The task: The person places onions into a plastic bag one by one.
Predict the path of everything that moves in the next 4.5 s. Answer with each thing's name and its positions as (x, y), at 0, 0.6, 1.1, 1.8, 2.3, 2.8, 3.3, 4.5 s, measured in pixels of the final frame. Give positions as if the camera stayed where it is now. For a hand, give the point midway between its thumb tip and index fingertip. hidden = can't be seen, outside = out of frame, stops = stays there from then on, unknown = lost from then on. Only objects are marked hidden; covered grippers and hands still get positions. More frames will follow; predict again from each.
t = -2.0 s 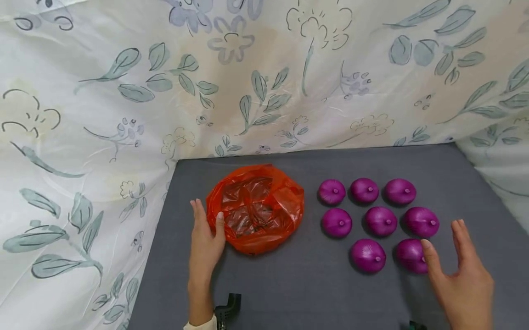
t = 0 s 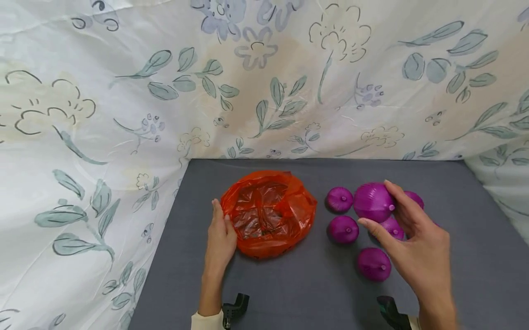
purple onion: (374, 202) (299, 176) (268, 176) (256, 188) (253, 194) (249, 196) stops
right hand: (377, 206) (300, 178) (267, 177) (256, 186) (252, 193) (248, 195) (251, 196) (331, 158)

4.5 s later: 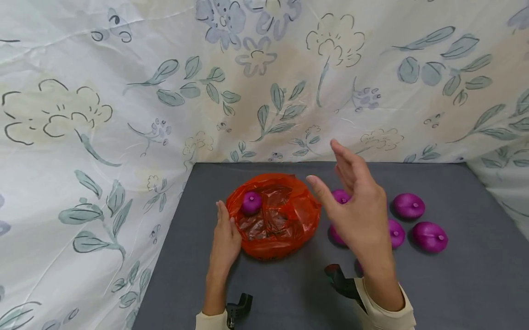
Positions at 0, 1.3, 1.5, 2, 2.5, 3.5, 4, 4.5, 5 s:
purple onion: (430, 237) (430, 237) (430, 237) (430, 237) (430, 237) (427, 241) (438, 235) (447, 211) (427, 189)

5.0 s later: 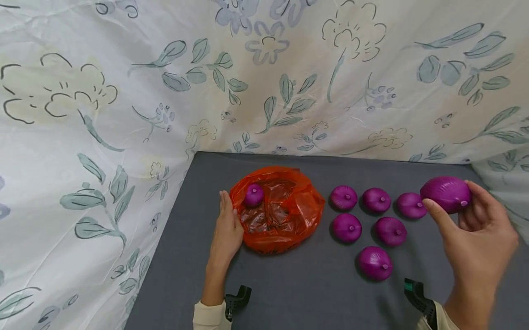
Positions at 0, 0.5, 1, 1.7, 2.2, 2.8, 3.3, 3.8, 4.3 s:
purple onion: (445, 194) (400, 173) (352, 155) (307, 155) (277, 160) (271, 175) (275, 183) (275, 192) (274, 193)
right hand: (454, 194) (406, 172) (357, 157) (309, 154) (278, 159) (271, 172) (274, 181) (273, 190) (276, 190)

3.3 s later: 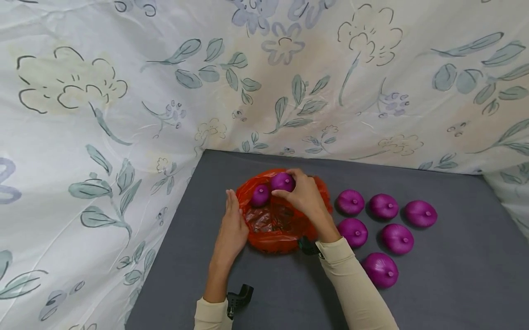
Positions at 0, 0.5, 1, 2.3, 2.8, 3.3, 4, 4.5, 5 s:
right hand: (282, 181) (280, 191) (283, 191) (363, 166) (445, 169) (476, 192) (459, 207) (443, 210) (428, 207)

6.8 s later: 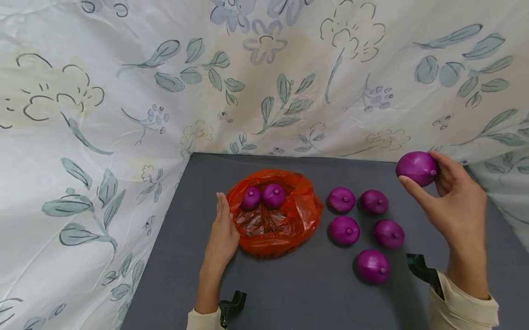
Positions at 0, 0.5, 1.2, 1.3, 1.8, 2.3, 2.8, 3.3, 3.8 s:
purple onion: (417, 169) (385, 153) (301, 163) (295, 166) (285, 180) (293, 189) (295, 192) stops
right hand: (421, 165) (388, 151) (302, 162) (295, 165) (284, 179) (291, 187) (295, 191) stops

